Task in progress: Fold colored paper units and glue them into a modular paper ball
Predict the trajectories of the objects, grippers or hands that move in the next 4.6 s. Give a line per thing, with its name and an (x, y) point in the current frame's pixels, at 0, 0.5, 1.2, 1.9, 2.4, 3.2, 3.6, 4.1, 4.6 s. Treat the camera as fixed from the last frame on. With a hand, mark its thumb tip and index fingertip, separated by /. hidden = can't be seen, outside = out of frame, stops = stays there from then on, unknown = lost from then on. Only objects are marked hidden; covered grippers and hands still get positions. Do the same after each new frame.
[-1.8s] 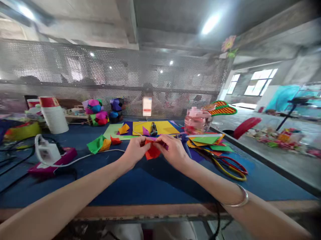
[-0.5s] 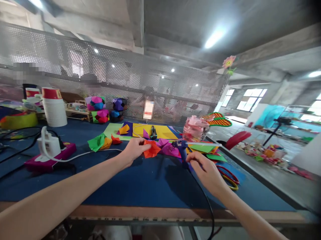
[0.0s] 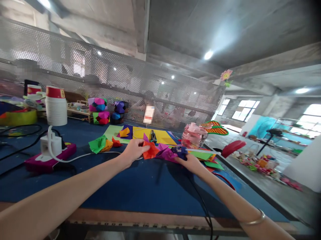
red folded paper unit: (150, 150) (147, 146) (146, 146) (144, 145) (144, 145) (144, 144) (144, 142) (144, 143) (145, 145)
blue hot glue gun: (181, 152) (184, 134) (165, 152) (163, 152) (163, 153) (164, 152) (164, 152) (181, 138) (182, 149)
right hand: (174, 156)/(178, 160) (176, 136)/(174, 141) (160, 155)/(162, 154) (160, 156)/(162, 155) (160, 156)/(162, 153) (160, 155)/(162, 153) (160, 155)/(162, 152) (175, 141)/(176, 141) (175, 151)/(181, 158)

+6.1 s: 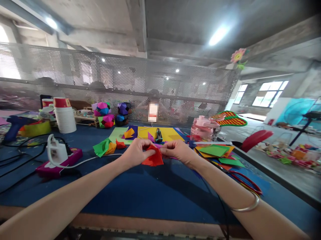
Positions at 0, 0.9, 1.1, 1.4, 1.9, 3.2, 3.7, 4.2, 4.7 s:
red folded paper unit: (153, 157) (153, 161) (152, 161) (153, 161) (153, 165) (155, 165) (154, 163) (155, 150) (154, 155)
left hand: (156, 151)/(156, 153) (151, 156)/(154, 157) (152, 156)/(153, 157) (151, 155)/(153, 157) (151, 156)/(155, 157) (151, 157)/(152, 158) (151, 156)/(152, 158) (153, 147)/(151, 148) (156, 150)/(157, 149)
right hand: (159, 151)/(160, 154) (158, 154)/(158, 157) (157, 154)/(157, 158) (159, 155)/(155, 157) (158, 157)/(157, 157) (159, 156)/(158, 157) (160, 156)/(158, 158) (155, 153)/(157, 148) (160, 153)/(157, 151)

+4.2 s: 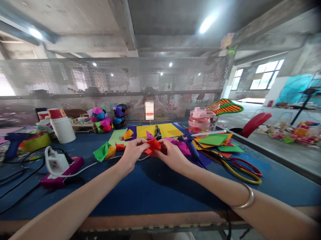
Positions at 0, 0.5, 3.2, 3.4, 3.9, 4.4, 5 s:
red folded paper unit: (153, 147) (153, 153) (148, 147) (148, 147) (181, 170) (185, 158) (142, 140)
blue hot glue gun: (188, 140) (188, 140) (192, 124) (195, 131) (194, 139) (207, 123) (166, 132)
magenta paper square: (183, 148) (183, 148) (175, 131) (181, 140) (188, 154) (192, 155) (171, 159)
left hand: (150, 145)/(149, 146) (154, 147)/(156, 146) (149, 144)/(148, 143) (150, 144)/(148, 144) (180, 165)/(181, 163) (182, 155)/(182, 154) (142, 136)/(140, 137)
right hand: (154, 150)/(155, 145) (159, 150)/(156, 149) (184, 129)/(186, 134) (189, 135)/(191, 138) (188, 144)/(194, 152) (198, 128)/(197, 134) (160, 138)/(161, 142)

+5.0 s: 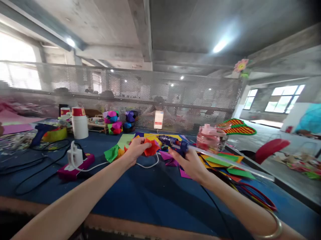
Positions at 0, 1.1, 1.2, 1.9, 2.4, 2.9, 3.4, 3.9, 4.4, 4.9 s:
red folded paper unit: (151, 148) (151, 155) (151, 154) (150, 153) (149, 152) (151, 153) (154, 156) (156, 166) (158, 169) (158, 169)
blue hot glue gun: (177, 145) (173, 159) (172, 159) (173, 159) (174, 158) (200, 159) stops
left hand: (152, 144)/(150, 145) (152, 151)/(151, 152) (152, 151)/(151, 152) (152, 150)/(150, 152) (151, 149)/(149, 149) (153, 151)/(150, 151) (156, 156)/(154, 155) (163, 164)/(160, 163) (164, 168)/(161, 166) (162, 168)/(161, 166)
right hand: (170, 150)/(169, 154) (169, 163)/(169, 156) (169, 164)/(168, 155) (170, 163)/(169, 156) (173, 162)/(172, 157) (193, 161)/(200, 172) (196, 175)/(198, 181) (161, 158)/(162, 162) (163, 165)/(165, 165) (163, 164)/(165, 169)

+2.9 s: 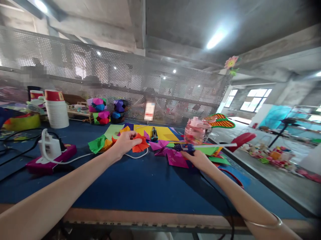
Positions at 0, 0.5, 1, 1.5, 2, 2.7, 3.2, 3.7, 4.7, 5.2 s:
red folded paper unit: (140, 143) (144, 146) (146, 156) (147, 159) (147, 159) (146, 158) (148, 158) (145, 146) (148, 154) (152, 158)
left hand: (143, 140)/(140, 141) (146, 146)/(144, 145) (153, 154)/(150, 153) (153, 157)/(151, 156) (151, 157)/(151, 156) unknown
right hand: (180, 150)/(187, 160) (184, 163)/(185, 169) (151, 148)/(152, 151) (153, 154)/(154, 155) (153, 154)/(154, 158) (155, 151)/(155, 158) (154, 156)/(153, 157) (149, 152)/(150, 158) (153, 153)/(153, 151) (157, 148)/(155, 152)

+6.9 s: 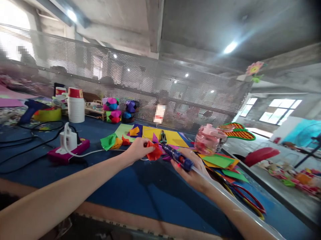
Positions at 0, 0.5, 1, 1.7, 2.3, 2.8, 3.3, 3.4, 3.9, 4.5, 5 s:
red folded paper unit: (154, 151) (154, 156) (154, 156) (154, 152) (154, 153) (157, 158) (157, 163) (157, 164) (155, 167) (154, 163) (155, 151)
blue hot glue gun: (179, 158) (176, 163) (175, 163) (183, 163) (198, 160) (204, 160) stops
left hand: (156, 149)/(155, 151) (156, 152)/(153, 155) (155, 152)/(152, 156) (154, 149)/(152, 151) (156, 151)/(155, 151) (159, 156)/(157, 156) (161, 161)/(160, 161) (160, 162)/(160, 162) (154, 164)/(159, 164) (153, 160)/(156, 160) (154, 147)/(155, 144)
right hand: (174, 162)/(175, 157) (173, 166)/(176, 167) (172, 166)/(177, 168) (179, 165)/(182, 165) (194, 164)/(199, 173) (182, 164)/(179, 168) (163, 157)/(165, 160) (162, 159)/(164, 161) (160, 160)/(163, 166) (162, 157)/(161, 163) (157, 156)/(156, 163)

